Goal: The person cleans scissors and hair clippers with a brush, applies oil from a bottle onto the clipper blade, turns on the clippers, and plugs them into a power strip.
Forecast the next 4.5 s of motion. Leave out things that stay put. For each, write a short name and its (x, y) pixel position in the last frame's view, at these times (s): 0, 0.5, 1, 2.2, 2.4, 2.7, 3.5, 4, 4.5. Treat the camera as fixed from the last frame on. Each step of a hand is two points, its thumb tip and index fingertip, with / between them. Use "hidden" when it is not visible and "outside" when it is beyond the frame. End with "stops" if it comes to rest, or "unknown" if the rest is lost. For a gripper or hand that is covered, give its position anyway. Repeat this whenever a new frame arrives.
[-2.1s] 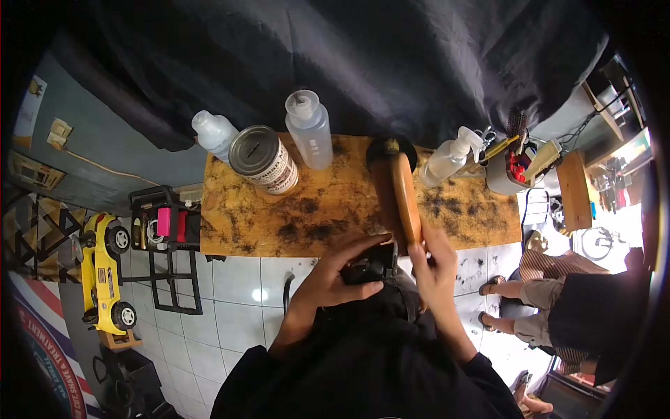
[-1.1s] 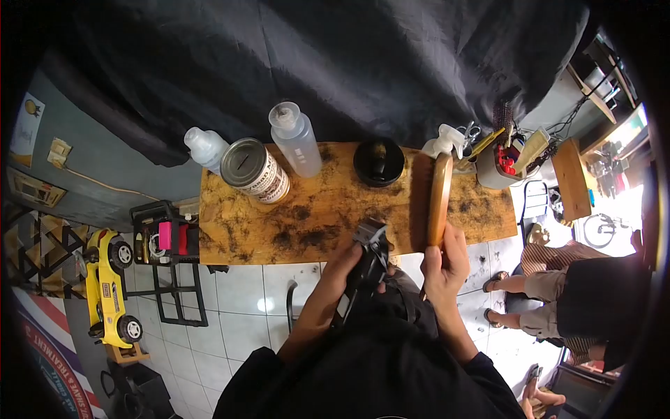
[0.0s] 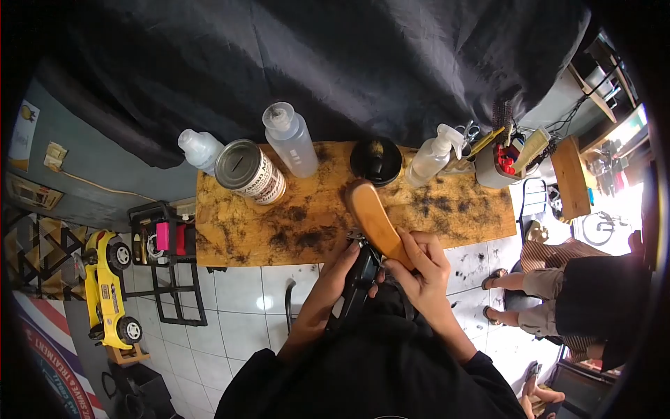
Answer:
black cordless hair clipper: (357, 281) (355, 258) (351, 271) (342, 274) (340, 246) (341, 257) (342, 262) (347, 256) (343, 231)
wooden-handled brush: (377, 222) (390, 209) (375, 231) (361, 255) (342, 286) (387, 242) (367, 242) (374, 234) (395, 253)
left hand: (357, 243)/(372, 234) (361, 257)/(365, 230) (321, 229)/(361, 230) (323, 222)/(351, 225) (318, 217)/(350, 230) (320, 217)/(347, 215) (328, 221)/(360, 221) (342, 213)/(358, 208) (326, 202)/(356, 195)
right hand: (392, 259)/(404, 229) (398, 251)/(414, 222) (398, 267)/(409, 236) (394, 283)/(398, 255) (376, 303)/(377, 274) (395, 273)/(410, 246) (375, 272)/(392, 247) (384, 266)/(401, 239) (396, 271)/(422, 246)

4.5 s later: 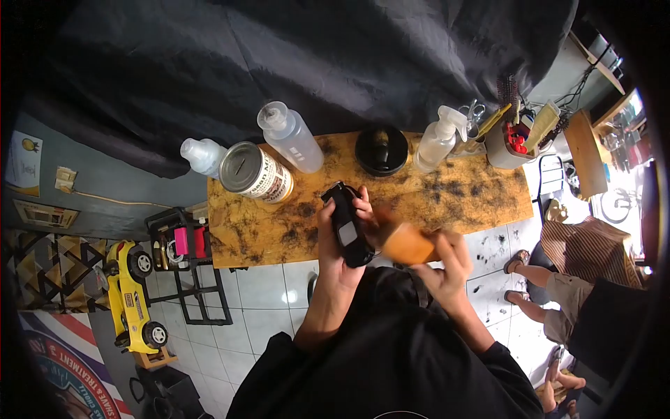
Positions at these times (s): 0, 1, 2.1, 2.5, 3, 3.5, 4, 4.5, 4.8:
black cordless hair clipper: (349, 225) (348, 266) (377, 273) (466, 255) (542, 192) (545, 179) (536, 187) (534, 207) (532, 212)
wooden-handled brush: (406, 244) (394, 194) (392, 220) stops
green oil bottle with red nozzle: hidden hidden hidden hidden hidden hidden (548, 156) (556, 182) (555, 186)
left hand: (329, 197)/(361, 188) (346, 271)/(368, 229) (384, 280)/(390, 249) (474, 265)/(476, 236) (551, 198)/(542, 183) (554, 184)/(540, 168) (547, 202)/(523, 171) (545, 223)/(522, 193) (544, 226)/(519, 196)
right hand: (407, 263)/(431, 236) (414, 229)/(421, 200) (409, 258)/(410, 242) (496, 225)/(501, 211) (524, 126)/(525, 111) (500, 111)/(500, 91) (551, 163)/(543, 147) (559, 192)/(555, 169) (556, 197)/(556, 172)

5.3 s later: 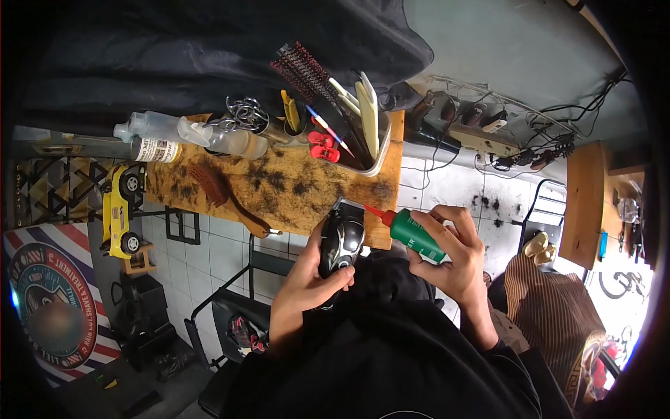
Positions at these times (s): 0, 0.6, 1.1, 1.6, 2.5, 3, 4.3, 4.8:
black cordless hair clipper: (342, 246) (342, 245) (385, 232) (384, 218) (270, 243) (196, 234) (193, 235) (206, 229)
green oil bottle with red nozzle: (416, 235) (427, 225) (427, 112) (402, 81) hidden hidden hidden hidden
left hand: (351, 271)/(343, 220) (351, 268)/(348, 217) (390, 247)/(399, 214) (391, 229)/(396, 201) (259, 263)/(293, 230) (189, 248)/(208, 220) (172, 219)/(210, 214) (183, 207)/(226, 200)
right hand: (422, 249)/(418, 215) (425, 241)/(432, 209) (418, 125)/(427, 105) (395, 94)/(410, 62) (320, 264)/(347, 232) (209, 248)/(225, 216) (189, 241)/(194, 233) (208, 236)/(208, 221)

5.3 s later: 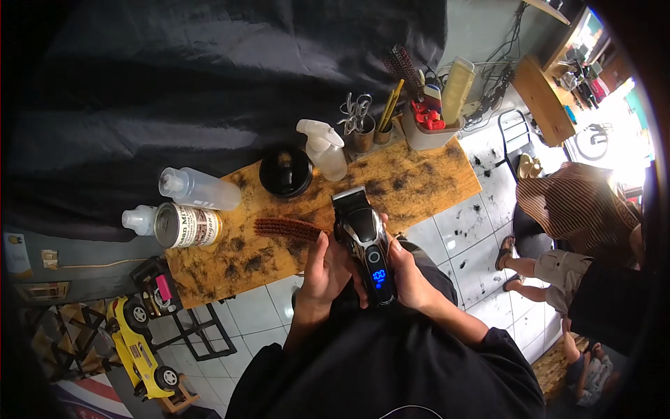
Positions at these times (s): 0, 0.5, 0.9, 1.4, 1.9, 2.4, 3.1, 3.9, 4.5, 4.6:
left hand: (316, 229)/(362, 206) (320, 229)/(371, 205) (328, 228)/(376, 207) (339, 232)/(376, 211) (348, 238)/(378, 221) (341, 245)/(370, 221) (329, 247)/(366, 225) (346, 268)/(366, 233) (334, 270)/(369, 227) (334, 270)/(370, 227)
right hand: (395, 236)/(357, 227) (397, 240)/(359, 230) (398, 241)/(362, 227) (391, 250)/(366, 225) (408, 239)/(363, 248) (410, 237)/(360, 248) (416, 233)/(358, 251) (401, 233)/(361, 271) (386, 245)/(359, 276) (386, 246)/(360, 275)

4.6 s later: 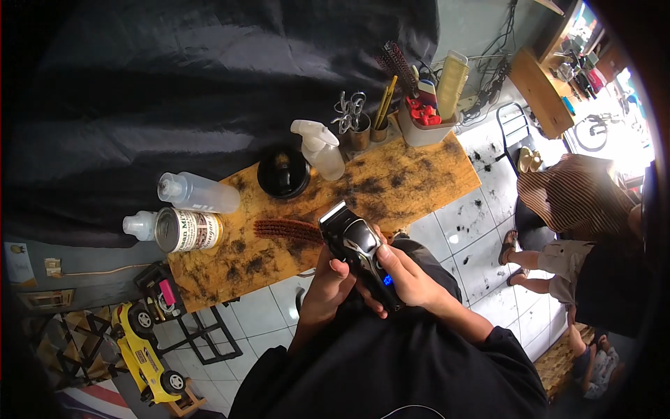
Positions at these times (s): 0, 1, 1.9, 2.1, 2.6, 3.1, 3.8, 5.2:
black cordless hair clipper: (361, 253) (357, 248) (350, 250) (348, 252) (314, 237) (329, 231) (338, 213) (321, 254)
left hand: (332, 268)/(368, 225) (337, 258)/(367, 209) (303, 237)/(340, 197) (307, 238)/(318, 195) (265, 259)/(260, 202) (296, 262)/(277, 204) (298, 239)/(276, 203) (276, 302)/(298, 206)
right hand: (384, 243)/(359, 273) (372, 267)/(356, 251) (370, 262)/(351, 259) (372, 257)/(344, 260) (367, 261)/(369, 222) (379, 247)/(384, 203) (388, 214)/(385, 196) (374, 230)/(373, 269)

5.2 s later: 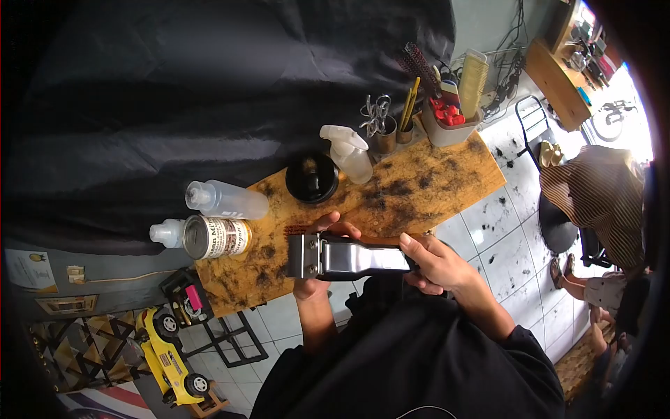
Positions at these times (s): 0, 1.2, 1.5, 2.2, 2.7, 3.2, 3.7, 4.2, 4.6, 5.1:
black cordless hair clipper: (354, 258) (336, 227) (340, 224) (353, 247) (388, 262) (422, 266) (441, 244) (435, 232) (405, 252) (367, 262)
left hand: (310, 306)/(330, 212) (292, 228)/(327, 203) (292, 218)/(329, 201) (388, 268)/(352, 219) (413, 275)/(389, 228) (427, 283)/(439, 254) (409, 249)/(404, 214) (409, 233)/(403, 208) (387, 243)/(392, 221) (344, 263)/(371, 230)
right hand: (404, 232)/(404, 271) (385, 265)/(372, 250) (390, 267)/(375, 256) (376, 279)/(378, 232) (386, 270)/(389, 219) (406, 254)/(408, 214) (481, 256)/(411, 264) (456, 212)/(432, 247) (412, 274)/(385, 268) (389, 280)/(381, 247)

